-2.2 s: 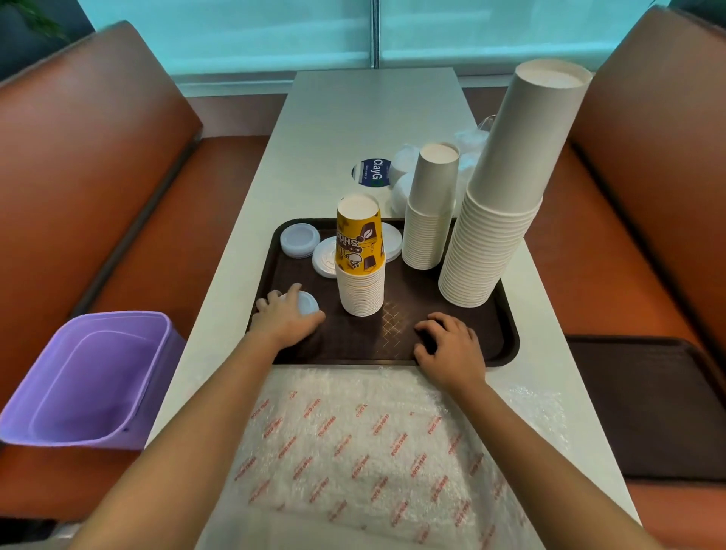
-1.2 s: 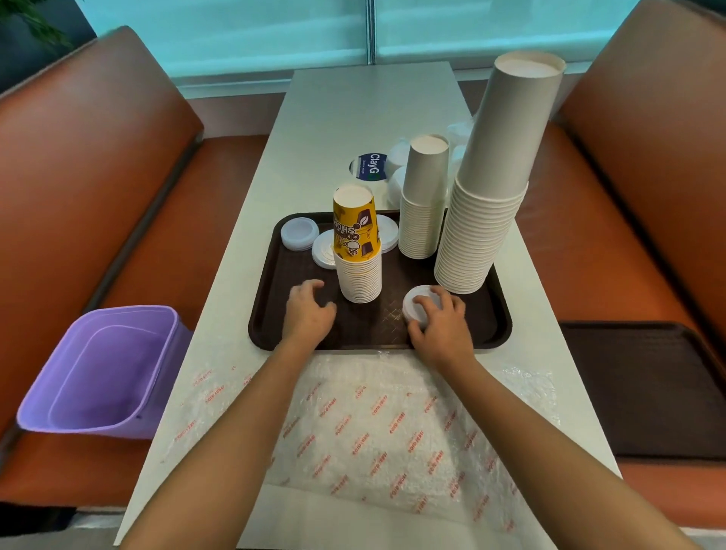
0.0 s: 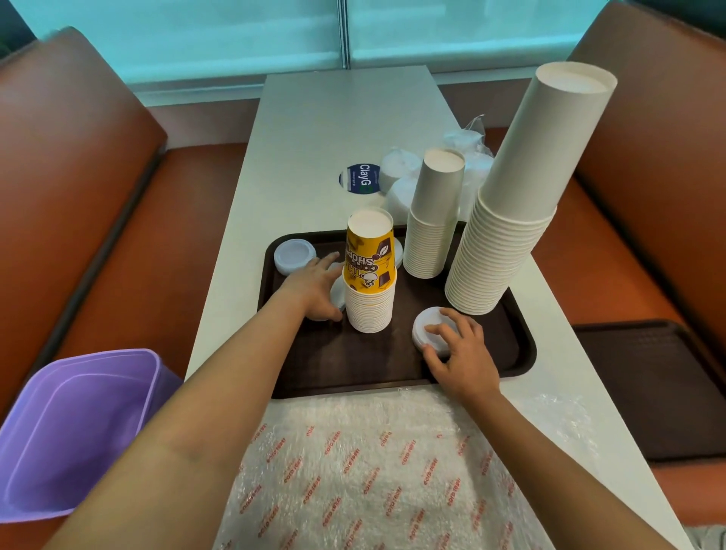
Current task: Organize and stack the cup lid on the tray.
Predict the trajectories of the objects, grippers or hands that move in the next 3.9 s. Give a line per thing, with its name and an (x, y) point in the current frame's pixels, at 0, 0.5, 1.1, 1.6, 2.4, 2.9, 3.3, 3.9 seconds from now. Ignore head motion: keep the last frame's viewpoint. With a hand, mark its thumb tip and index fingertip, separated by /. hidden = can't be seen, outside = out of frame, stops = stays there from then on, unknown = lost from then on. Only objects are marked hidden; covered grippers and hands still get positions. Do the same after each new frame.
stack of translucent lids: (434, 330) (440, 330) (470, 335) (478, 336) stops
stack of wide white lids: (338, 290) (313, 320) (368, 343) (375, 349) stops
stack of small translucent lids: (294, 256) (294, 256) (294, 256) (294, 256) (303, 289) (308, 319) stops
stack of wide white lids: (397, 253) (397, 253) (397, 253) (397, 253) (397, 253) (397, 253) (376, 253) (361, 285)
yellow printed paper cup stack: (370, 272) (370, 272) (370, 272) (370, 272) (350, 235) (300, 220) (289, 225) (289, 225)
left hand: (343, 315)/(347, 259) (341, 328)/(324, 292) (403, 344)/(341, 317) (330, 304)/(289, 277) (317, 298)/(305, 258) (330, 325)/(300, 291) (331, 320)/(304, 290) (327, 312)/(296, 291)
right hand: (424, 342)/(426, 327) (429, 347)/(434, 331) (455, 354)/(463, 336) (404, 328)/(422, 289) (336, 281)/(364, 236) (305, 271)/(337, 229) (350, 274)/(359, 247) (394, 256)/(454, 251)

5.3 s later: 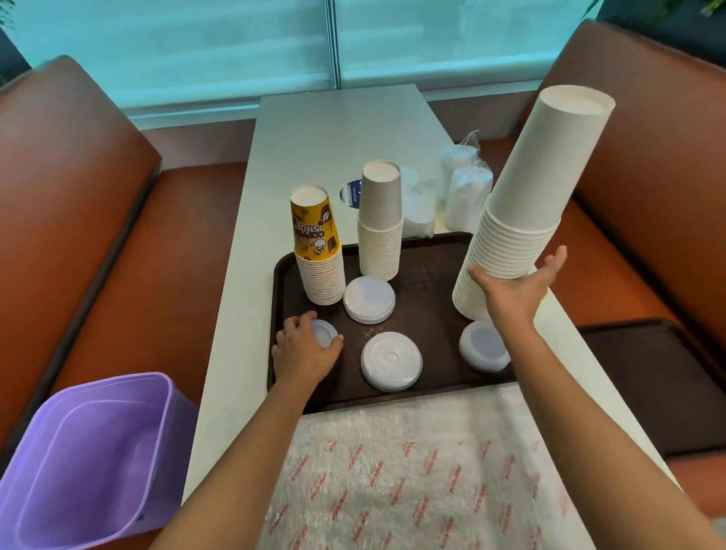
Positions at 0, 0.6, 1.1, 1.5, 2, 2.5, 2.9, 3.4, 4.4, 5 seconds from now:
stack of wide white lids: (391, 361) (391, 361) (391, 361) (385, 358) (410, 351) (415, 348) (426, 353) stops
stack of small translucent lids: (321, 336) (317, 336) (316, 342) (324, 347) (299, 368) stops
stack of wide white lids: (370, 299) (370, 299) (370, 299) (340, 309) (349, 326) (368, 349) (358, 354) stops
tall white paper cup stack: (526, 210) (436, 212) (398, 215) stops
plastic sleeve of lids: (468, 198) (468, 198) (468, 198) (468, 198) (468, 198) (468, 198) (468, 198) (468, 198) (488, 210) (481, 248)
left hand: (339, 332)/(309, 309) (334, 334)/(306, 311) (335, 339)/(304, 318) (351, 337)/(341, 304) (365, 346)/(342, 300) (391, 360)/(374, 313) (481, 279)/(486, 264) (495, 180)/(470, 189) (497, 216)/(473, 204) (502, 262)/(455, 223)
right hand: (467, 268)/(540, 244) (399, 274)/(448, 237) (368, 285)/(417, 242) (365, 363)/(383, 327) (393, 371)/(407, 325) (399, 354)/(412, 316) (472, 276)/(468, 261) (515, 193)/(513, 197) (500, 188)/(492, 191) (497, 233)/(492, 202)

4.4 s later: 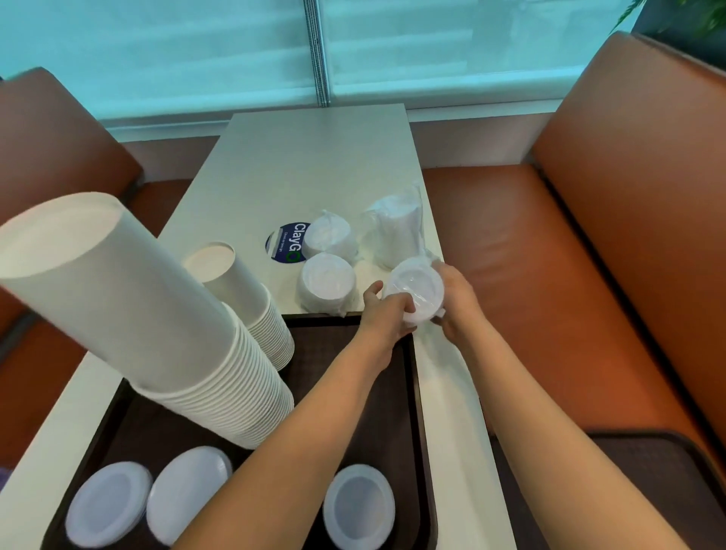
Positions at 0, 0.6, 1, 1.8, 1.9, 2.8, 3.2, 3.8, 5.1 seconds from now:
plastic sleeve of lids: (414, 291) (373, 363) (362, 379) (367, 378) (366, 381) (369, 374) (366, 383) (366, 375) (362, 391)
left hand: (412, 311)/(395, 283) (392, 390)/(349, 317) (379, 423)/(346, 353) (357, 430)/(354, 365) (358, 430)/(350, 348) (370, 431)/(351, 368) (373, 408)/(344, 337) (375, 429)/(355, 368) (383, 370)/(369, 319)
right hand: (430, 265)/(424, 266) (379, 354)/(392, 299) (335, 416)/(373, 334) (338, 414)/(377, 339) (337, 417)/(376, 342) (348, 417)/(377, 349) (344, 412)/(387, 333) (345, 415)/(387, 334) (335, 416)/(374, 338)

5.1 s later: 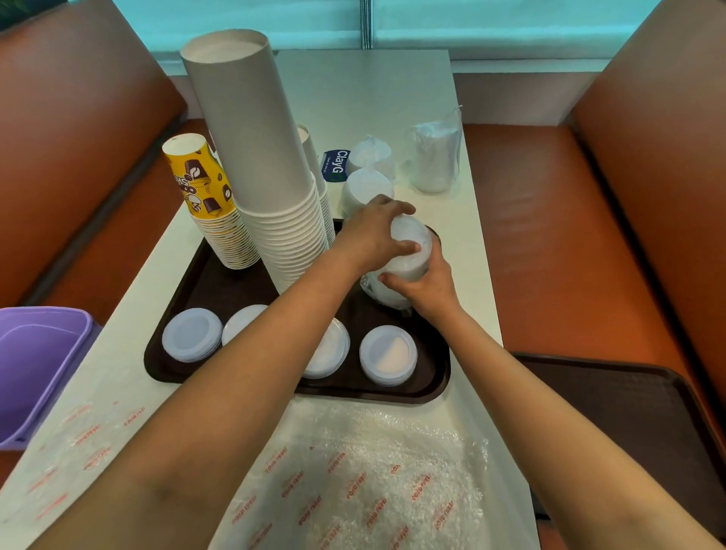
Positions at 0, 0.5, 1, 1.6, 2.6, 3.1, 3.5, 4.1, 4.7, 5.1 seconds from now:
small bunch of translucent lids: (406, 239) (400, 251) (395, 237) (388, 338) (394, 346) (384, 342) stops
small bunch of translucent lids: hidden hidden hidden hidden hidden hidden hidden hidden (404, 258) (389, 229)
left hand: (419, 244)/(411, 206) (420, 249)/(399, 220) (394, 232)/(382, 194) (367, 355)/(389, 332) (402, 379)/(415, 324) (396, 232)/(380, 224) (405, 254)/(372, 231) (408, 257)/(400, 222) (414, 275)/(401, 229) (381, 235)/(389, 216)
right hand: (377, 276)/(412, 227) (375, 274)/(404, 230) (378, 278)/(407, 227) (377, 278)/(408, 231) (380, 280)/(410, 233) (378, 278)/(404, 235) (381, 280)/(406, 236) (379, 283)/(405, 239) stops

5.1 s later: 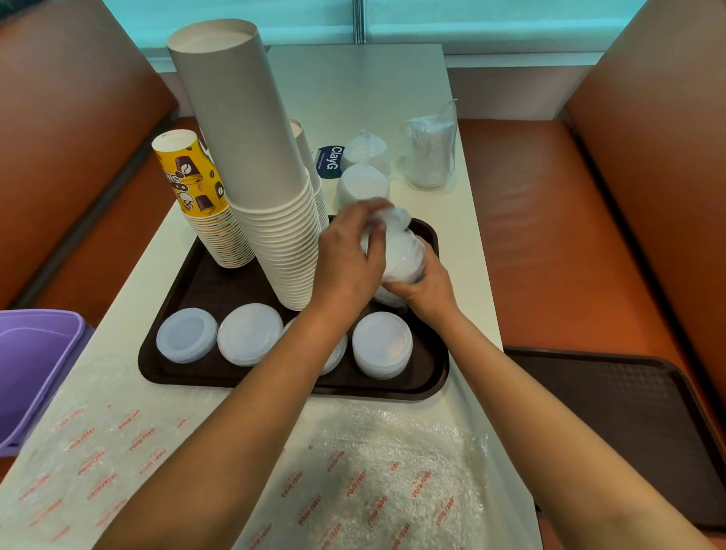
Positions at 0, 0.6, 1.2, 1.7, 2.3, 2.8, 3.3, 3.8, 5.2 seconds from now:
small bunch of translucent lids: (386, 225) (387, 333) (381, 334) (381, 334) (381, 334) (381, 334) (381, 334) (381, 334) hidden
small bunch of translucent lids: hidden hidden hidden hidden hidden hidden (391, 250) (395, 254) (382, 331)
left hand: (378, 230)/(386, 210) (395, 363)/(392, 343) (409, 246)/(388, 218) (392, 234)/(386, 221) (398, 245)/(381, 221) (407, 249)/(370, 220) (402, 247)/(371, 219) (408, 253)/(392, 218) (361, 347)/(380, 335)
right hand: (379, 280)/(401, 237) (378, 280)/(403, 239) (373, 291)/(401, 247) (389, 279)/(412, 254) (378, 287)/(421, 235) (372, 287)/(419, 226) (372, 287)/(396, 245) (376, 291)/(402, 244) (375, 298)/(401, 247)

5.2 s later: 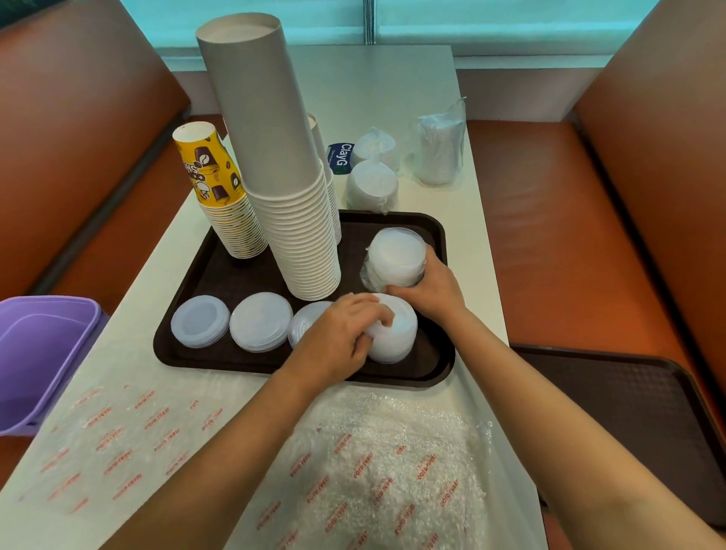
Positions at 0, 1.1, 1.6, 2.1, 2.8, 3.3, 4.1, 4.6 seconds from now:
small bunch of translucent lids: hidden hidden (404, 251) (406, 227) (387, 317) (389, 319) (383, 319) (383, 319)
left hand: (370, 334)/(388, 323) (426, 277)/(411, 245) (419, 255)/(410, 223) (400, 212)/(407, 194) (402, 357)/(397, 310) (411, 355)/(407, 287) (417, 261)/(413, 238) (415, 252)/(415, 235)

